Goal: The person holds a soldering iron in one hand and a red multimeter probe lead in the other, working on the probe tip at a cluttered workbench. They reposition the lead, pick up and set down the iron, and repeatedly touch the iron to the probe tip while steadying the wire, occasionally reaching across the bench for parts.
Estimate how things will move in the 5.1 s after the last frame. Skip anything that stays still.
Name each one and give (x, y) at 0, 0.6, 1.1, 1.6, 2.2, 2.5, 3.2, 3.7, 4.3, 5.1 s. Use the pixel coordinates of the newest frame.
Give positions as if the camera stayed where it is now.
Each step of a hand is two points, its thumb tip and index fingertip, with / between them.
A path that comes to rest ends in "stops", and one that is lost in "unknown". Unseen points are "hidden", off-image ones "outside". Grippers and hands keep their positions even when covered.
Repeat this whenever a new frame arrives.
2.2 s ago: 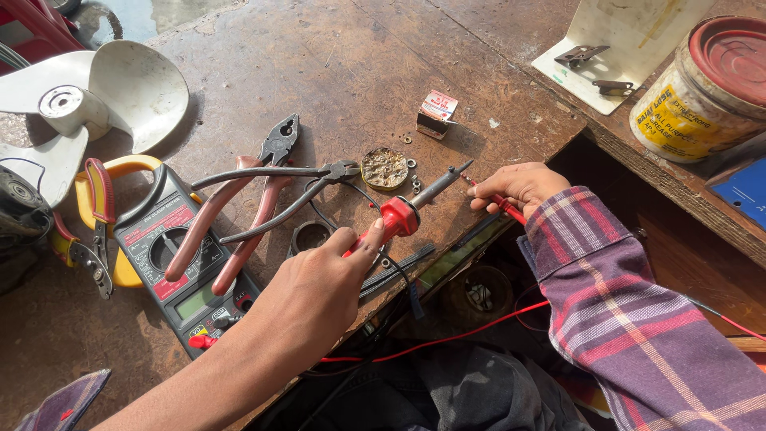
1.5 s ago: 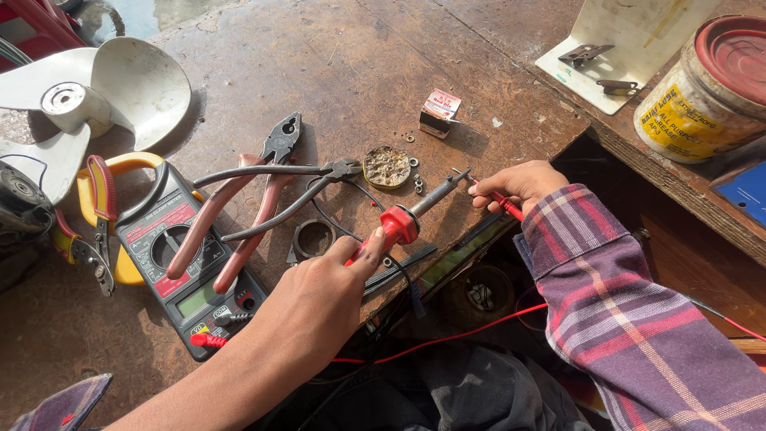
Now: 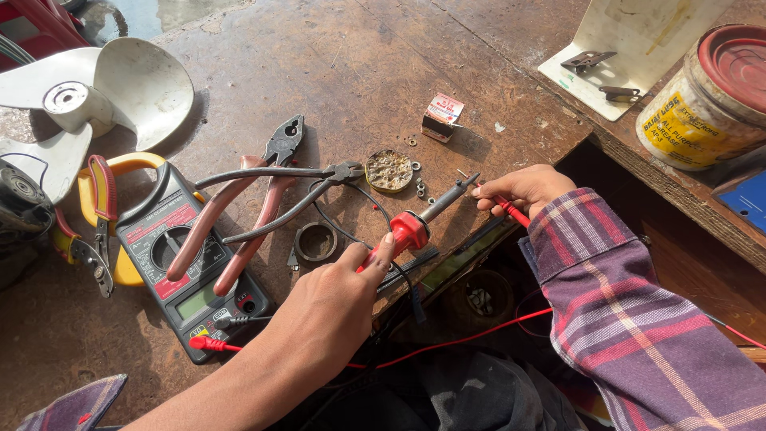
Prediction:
red-handled soldering iron: (408, 231) (410, 231) (411, 229) (408, 226) (409, 229) (405, 229) (404, 206) (398, 179) (396, 185) (407, 211)
left hand: (358, 299)/(389, 229) (363, 296)/(392, 228) (361, 294)/(392, 226) (362, 289)/(390, 224) (360, 294)/(389, 228) (359, 293)/(390, 227) (373, 274)/(381, 211) (375, 250)/(369, 192) (365, 261)/(369, 198) (357, 277)/(382, 211)
right hand: (481, 193)/(481, 191) (481, 193)/(483, 191) (482, 193)/(483, 192) (483, 193)/(486, 192) (480, 194)/(481, 193) (477, 196)/(481, 196) (489, 184)/(489, 192) (503, 187)/(498, 194) (490, 191)/(492, 195) (486, 195)/(492, 199)

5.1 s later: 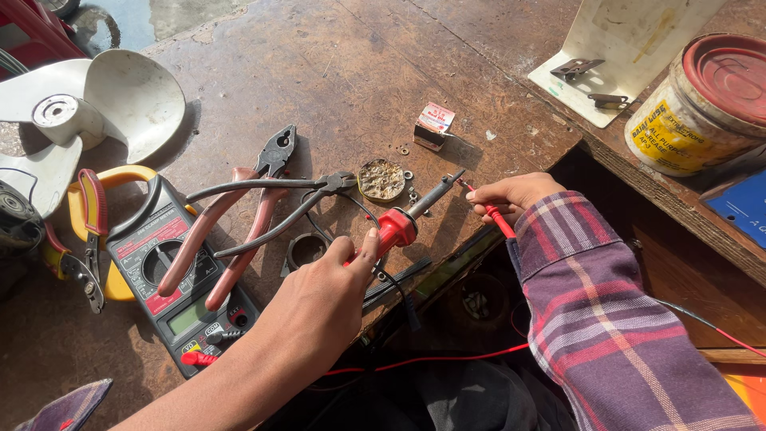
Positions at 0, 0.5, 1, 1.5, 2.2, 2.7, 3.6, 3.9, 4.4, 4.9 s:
red-handled soldering iron: (396, 227) (396, 231) (396, 238) (397, 238) (396, 239) (392, 235) (390, 211) (398, 213) (401, 211) (399, 224)
red multimeter probe lead: (497, 217) (497, 221) (493, 222) (494, 223) (494, 226) (493, 225) (498, 227) (502, 228) (506, 228) (513, 218)
left hand: (347, 294)/(372, 227) (359, 291)/(376, 234) (349, 303)/(374, 235) (347, 304)/(376, 237) (347, 304)/(376, 238) (343, 302)/(369, 234) (338, 286)/(354, 219) (339, 283)/(359, 221) (361, 257)/(361, 227) (342, 287)/(359, 236)
right hand: (476, 206)/(483, 210) (471, 205)/(480, 210) (467, 204)/(475, 210) (465, 206)/(471, 210) (466, 207)/(473, 207) (466, 209)/(473, 207) (471, 204)/(481, 208) (479, 201)/(487, 206) (493, 197)/(490, 201) (487, 191)/(487, 197)

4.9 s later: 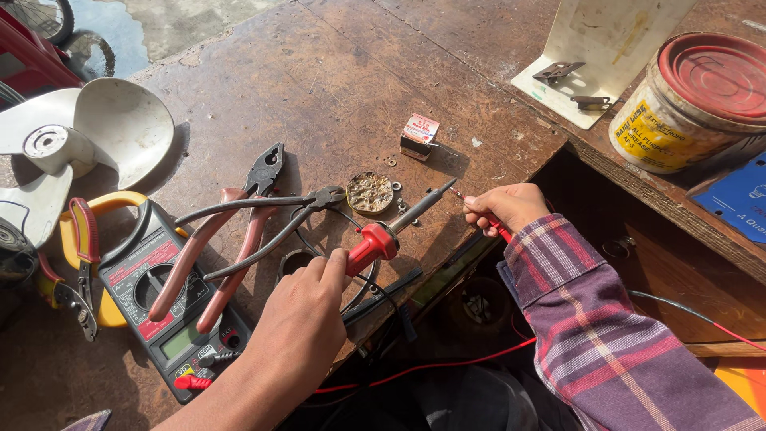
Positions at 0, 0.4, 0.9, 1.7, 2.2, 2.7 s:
red-handled soldering iron: (378, 242) (381, 243) (375, 247) (361, 245) (365, 253) (374, 249)
red multimeter probe lead: (497, 226) (494, 228) (493, 228) (488, 227) (484, 217) (485, 215)
left hand: (324, 307)/(340, 256) (332, 321)/(348, 250) (328, 323)/(344, 251) (316, 324)/(331, 249) (318, 329)/(334, 257) (331, 313)/(342, 252)

